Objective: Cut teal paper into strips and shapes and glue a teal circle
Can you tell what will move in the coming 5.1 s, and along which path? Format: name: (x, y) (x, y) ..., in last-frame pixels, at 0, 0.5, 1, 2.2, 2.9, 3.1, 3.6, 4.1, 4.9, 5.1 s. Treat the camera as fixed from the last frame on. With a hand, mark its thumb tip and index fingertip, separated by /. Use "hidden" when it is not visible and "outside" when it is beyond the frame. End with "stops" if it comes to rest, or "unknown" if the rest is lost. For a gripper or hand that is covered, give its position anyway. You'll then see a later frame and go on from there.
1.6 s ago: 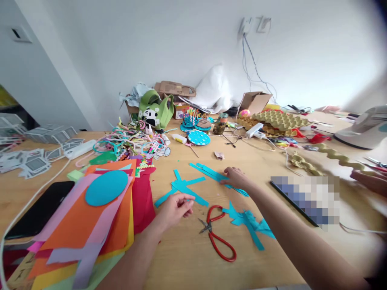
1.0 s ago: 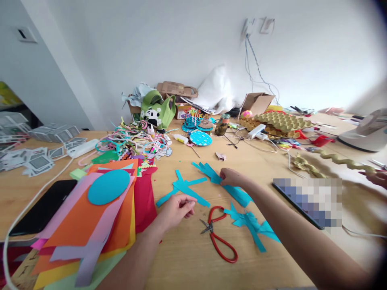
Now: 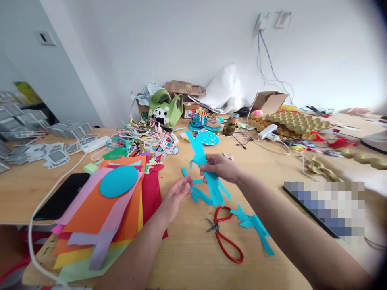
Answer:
large bunch of teal paper strips: (207, 169) (173, 186) (172, 188) (178, 197) (180, 210) (180, 209) (181, 209) (181, 211) stops
left hand: (189, 184)/(192, 179) (165, 170)/(171, 165) (171, 174)/(171, 170) (188, 190)/(191, 195) (192, 192)/(196, 195) (189, 189)/(193, 191) (179, 178)/(188, 183) (192, 194)/(194, 193) (176, 175)/(188, 186) (185, 182)/(189, 187)
right hand: (198, 169)/(200, 167) (182, 187)/(190, 193) (186, 189)/(191, 195) (173, 180)/(174, 182) (186, 139)/(188, 143) (222, 110)/(224, 116) (180, 173)/(184, 178) (166, 166)/(173, 167) (179, 183)/(183, 185) (183, 176)/(180, 173)

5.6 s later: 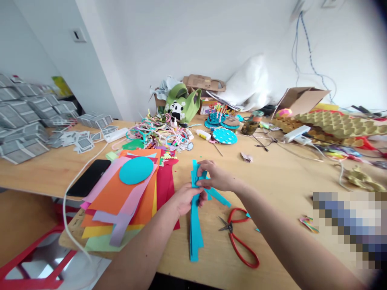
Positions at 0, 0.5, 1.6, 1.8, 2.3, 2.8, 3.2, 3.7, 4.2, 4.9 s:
large bunch of teal paper strips: (195, 209) (194, 208) (196, 208) (196, 209) (196, 211) (195, 214) (196, 214) (187, 191) (185, 188) (188, 192)
small bunch of teal paper strips: (212, 193) (212, 193) (212, 193) (212, 193) (212, 193) (212, 193) (212, 193) (212, 193) (207, 186) (207, 187)
left hand: (206, 188)/(208, 190) (208, 186)/(211, 192) (206, 180)/(217, 190) (205, 180)/(216, 185) (203, 178)/(215, 182) (201, 177)/(210, 182) (200, 175)/(209, 179) (172, 163)/(180, 166) (181, 165)/(184, 170) (182, 167)/(187, 171)
right hand: (198, 184)/(199, 179) (198, 165)/(200, 161) (202, 161)/(203, 164) (201, 165)/(204, 167) (200, 167)/(201, 169) (197, 168)/(197, 167) (195, 167)/(202, 174) (186, 196)/(191, 199) (203, 179)/(204, 180) (206, 188)/(205, 181)

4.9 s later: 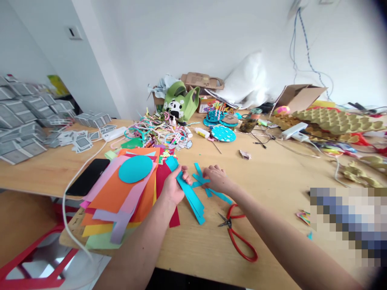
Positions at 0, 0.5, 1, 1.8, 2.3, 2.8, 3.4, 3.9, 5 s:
large bunch of teal paper strips: (187, 189) (186, 189) (187, 188) (184, 186) (180, 184) (177, 182) stops
small bunch of teal paper strips: (206, 184) (206, 182) (202, 185) (203, 186) (203, 187) (199, 184) (194, 179) (200, 187) (209, 164)
left hand: (181, 165)/(186, 169) (182, 165)/(186, 169) (182, 165)/(186, 169) (179, 163)/(182, 167) (171, 161)/(174, 162) (170, 159)/(173, 162) (171, 160)/(175, 162) stops
right hand: (205, 186)/(204, 179) (207, 180)/(205, 178) (206, 192)/(203, 188) (193, 178)/(193, 175) (193, 190)/(192, 183) (195, 184)/(195, 184) (198, 181)/(196, 179) (196, 182)/(196, 181) (203, 163)/(204, 162)

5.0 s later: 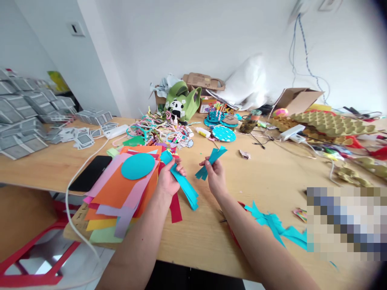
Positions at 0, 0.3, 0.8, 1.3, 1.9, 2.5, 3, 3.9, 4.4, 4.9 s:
large bunch of teal paper strips: (180, 179) (180, 179) (181, 179) (186, 187) (189, 198) (186, 181) (189, 181) (251, 163) (244, 163) (239, 157)
small bunch of teal paper strips: (210, 162) (211, 161) (207, 163) (202, 158) (208, 178) (201, 169) (194, 173) hidden hidden hidden
left hand: (176, 158)/(179, 161) (176, 158)/(179, 161) (176, 158)/(179, 161) (190, 163)/(193, 168) (202, 176)/(208, 182) (188, 161)/(190, 164) (179, 157)/(194, 159) (190, 164)/(202, 166) (194, 166)/(207, 171) (195, 168)/(209, 175)
right hand: (206, 161)/(206, 160) (204, 160)/(205, 160) (202, 160)/(200, 162) (196, 148)/(197, 153) (209, 174)/(207, 169) (195, 165)/(200, 167) (186, 168)/(191, 169) (235, 153)/(244, 154) (237, 153)/(241, 153) (236, 168)/(238, 164)

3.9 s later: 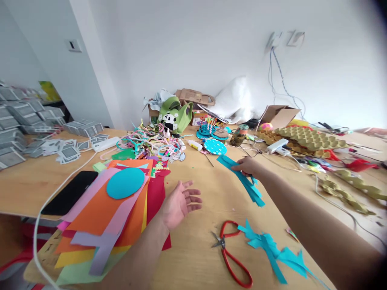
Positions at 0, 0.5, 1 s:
large bunch of teal paper strips: (242, 178) (236, 177) (231, 171)
left hand: (181, 180)/(193, 182) (184, 183)/(198, 189) (186, 185)/(201, 193)
right hand: (226, 167)/(235, 169) (229, 167)/(232, 167) (228, 182)/(230, 179)

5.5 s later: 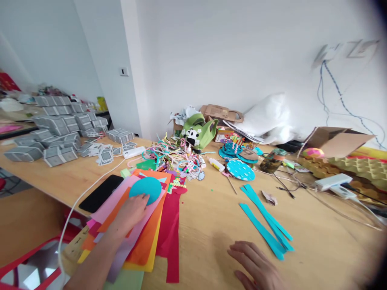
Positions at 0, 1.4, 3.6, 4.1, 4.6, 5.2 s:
plain teal paper circle: (146, 191) hidden (209, 233) (209, 233) (210, 229) (213, 222)
gray pen: hidden hidden hidden hidden (227, 186) (257, 255)
right hand: (234, 267)/(222, 253) (185, 162)/(189, 159) (196, 157)/(194, 156) (206, 151)/(205, 153) (226, 188)/(221, 187) (247, 263)/(238, 249)

